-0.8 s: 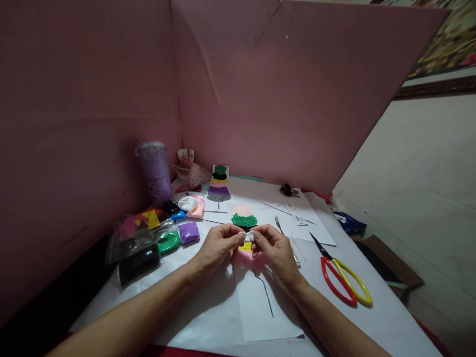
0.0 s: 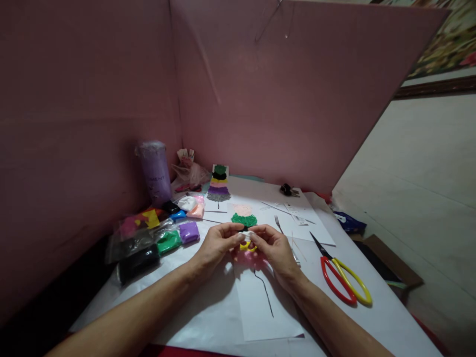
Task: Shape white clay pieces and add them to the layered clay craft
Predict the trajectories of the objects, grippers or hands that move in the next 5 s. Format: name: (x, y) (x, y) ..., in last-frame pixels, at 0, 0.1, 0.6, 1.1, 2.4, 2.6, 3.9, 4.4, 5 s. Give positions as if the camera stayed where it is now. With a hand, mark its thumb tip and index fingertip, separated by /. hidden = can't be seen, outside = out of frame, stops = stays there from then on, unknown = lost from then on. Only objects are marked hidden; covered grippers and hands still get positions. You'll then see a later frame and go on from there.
left hand: (248, 234)/(246, 229) (251, 237)/(251, 235) (251, 237)/(249, 239) (252, 238)/(246, 240) (253, 237)/(245, 243) (252, 237)/(244, 243) (245, 234)/(241, 237) (244, 229)/(241, 234) (246, 232)/(243, 228)
right hand: (249, 232)/(250, 232) (247, 235)/(247, 234) (248, 234)/(245, 234) (245, 238)/(244, 237) (248, 237)/(246, 242) (248, 236)/(246, 241) (250, 237)/(250, 240) (252, 234)/(251, 238) (253, 231)/(253, 234)

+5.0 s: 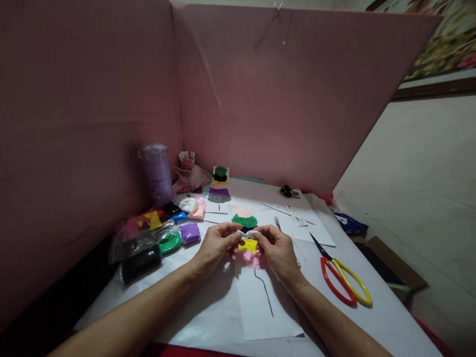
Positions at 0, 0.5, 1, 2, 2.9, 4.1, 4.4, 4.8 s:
left hand: (246, 232)/(243, 228) (251, 236)/(249, 236) (249, 234)/(245, 243) (248, 232)/(241, 238) (244, 227)/(240, 223) (249, 234)/(242, 241) (244, 229)/(238, 237) (239, 224)/(232, 233)
right hand: (253, 231)/(253, 235) (246, 236)/(246, 237) (246, 241)/(244, 241) (251, 233)/(253, 238) (258, 224)/(257, 228) (248, 235)/(246, 238) (251, 233)/(250, 235) (256, 229)/(255, 230)

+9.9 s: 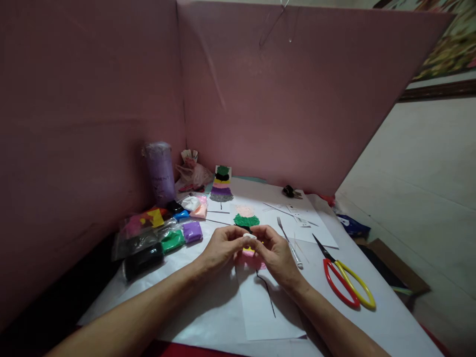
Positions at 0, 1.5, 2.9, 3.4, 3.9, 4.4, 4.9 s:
white clay piece: (249, 238) (252, 228) (251, 234) (251, 228) (252, 239) (251, 236) (249, 237)
left hand: (255, 236)/(252, 239) (241, 221)/(238, 223) (249, 228)/(241, 236) (239, 220)/(235, 228) (254, 237)/(253, 235) (253, 236)/(251, 236) (253, 236)/(247, 241)
right hand: (249, 237)/(249, 233) (265, 225)/(266, 228) (255, 232)/(258, 233) (265, 227)/(268, 228) (254, 232)/(252, 234) (248, 239)/(249, 232) (250, 237)/(250, 236)

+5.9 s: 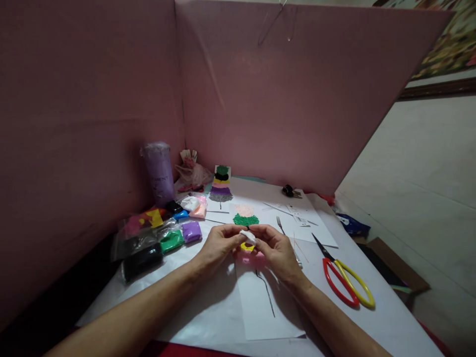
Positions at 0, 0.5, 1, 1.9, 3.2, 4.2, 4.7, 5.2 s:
left hand: (251, 234)/(249, 229) (252, 233)/(248, 238) (253, 235)/(250, 238) (253, 236)/(248, 244) (250, 235)/(247, 226) (254, 238)/(246, 242) stops
right hand: (251, 237)/(248, 230) (247, 238)/(246, 237) (248, 238)/(248, 239) (249, 236)/(249, 241) (257, 228)/(253, 233) (251, 235)/(249, 239) stops

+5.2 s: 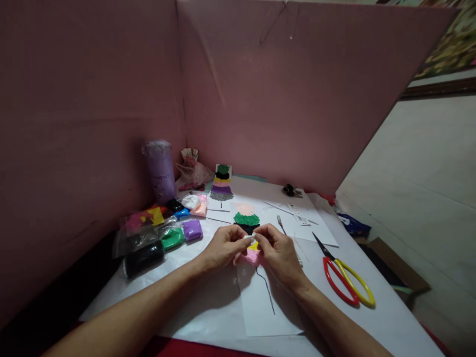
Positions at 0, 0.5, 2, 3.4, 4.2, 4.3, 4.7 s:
left hand: (257, 237)/(247, 243) (256, 235)/(246, 242) (254, 234)/(248, 240) (254, 233)/(249, 239) (256, 237)/(255, 238) stops

